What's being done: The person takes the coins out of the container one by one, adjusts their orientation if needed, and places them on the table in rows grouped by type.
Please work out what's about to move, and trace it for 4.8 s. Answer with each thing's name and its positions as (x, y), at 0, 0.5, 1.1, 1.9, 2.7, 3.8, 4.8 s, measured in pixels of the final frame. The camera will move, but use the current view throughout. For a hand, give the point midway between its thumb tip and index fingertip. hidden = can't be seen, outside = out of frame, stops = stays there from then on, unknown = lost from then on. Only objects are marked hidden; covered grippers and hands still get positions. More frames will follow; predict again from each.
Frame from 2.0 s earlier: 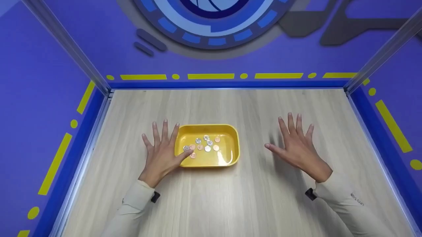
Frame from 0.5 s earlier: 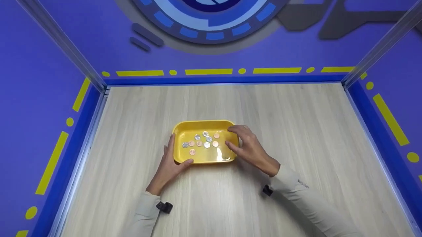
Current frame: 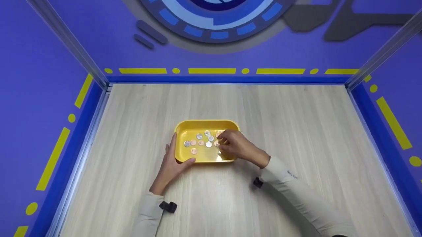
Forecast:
copper coin: (217, 144) (216, 144) (214, 145) (223, 134) (245, 130) (252, 135) hidden
right hand: (221, 145) (221, 147) (219, 146) (226, 137) (248, 134) (254, 137) (250, 131)

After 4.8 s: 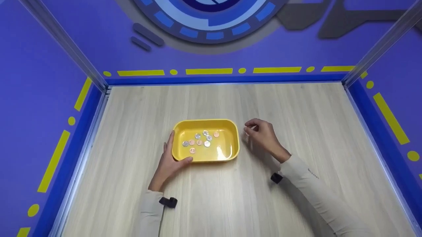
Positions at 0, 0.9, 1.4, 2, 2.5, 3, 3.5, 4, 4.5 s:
silver coin: (207, 144) (207, 144) (207, 144) (206, 144) (210, 140) (215, 136) (231, 131) (243, 130) (254, 132)
right hand: (247, 130) (216, 142) (210, 146) (207, 147) (209, 148) (218, 139) (233, 133) (246, 133) (256, 135)

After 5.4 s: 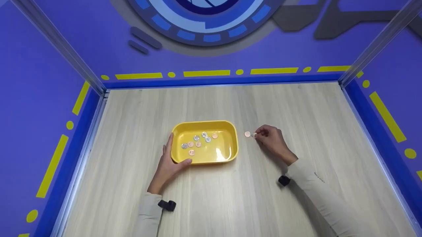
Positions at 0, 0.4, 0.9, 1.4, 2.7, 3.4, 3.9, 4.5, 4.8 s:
silver coin: (208, 140) (208, 140) (208, 140) (208, 140) (208, 140) (208, 139) (211, 138) (217, 137) (226, 135)
right hand: (257, 137) (258, 136) (258, 136) (256, 134) (216, 140) (210, 142) (210, 144) (219, 140) (228, 138)

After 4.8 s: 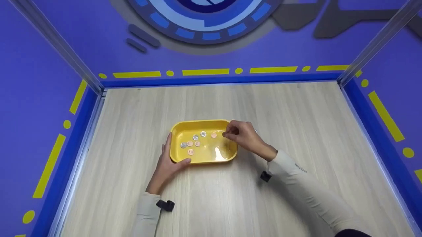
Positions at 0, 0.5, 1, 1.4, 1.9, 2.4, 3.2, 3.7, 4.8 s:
silver coin: (225, 134) (244, 133) (254, 140) (255, 139) (255, 138) hidden hidden (255, 138) (255, 138)
right hand: (227, 137) (246, 135) (257, 141) (258, 141) (259, 140) (249, 135) (229, 133) (218, 137) (202, 146)

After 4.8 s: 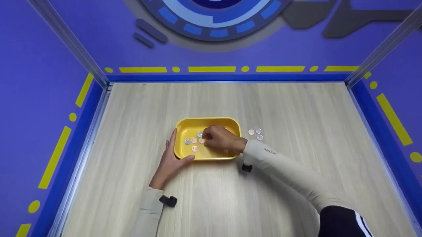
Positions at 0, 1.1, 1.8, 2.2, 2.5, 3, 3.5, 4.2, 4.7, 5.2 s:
copper coin: (201, 140) hidden (223, 136) (234, 133) (242, 131) (251, 138) (251, 138) (251, 138) hidden hidden
right hand: (206, 144) (211, 143) (225, 140) (235, 136) (244, 135) (253, 140) (254, 139) (254, 140) (249, 133) (239, 132)

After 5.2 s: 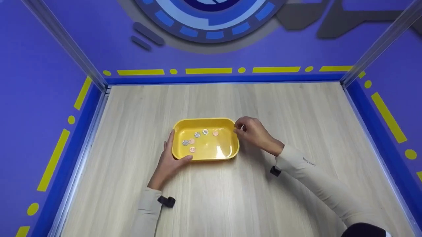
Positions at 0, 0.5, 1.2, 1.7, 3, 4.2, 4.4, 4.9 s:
copper coin: (216, 133) (216, 133) hidden hidden hidden (241, 133) (245, 136) (250, 143)
right hand: (236, 132) (225, 132) (219, 137) (215, 141) (212, 142) (243, 136) (247, 139) (252, 146)

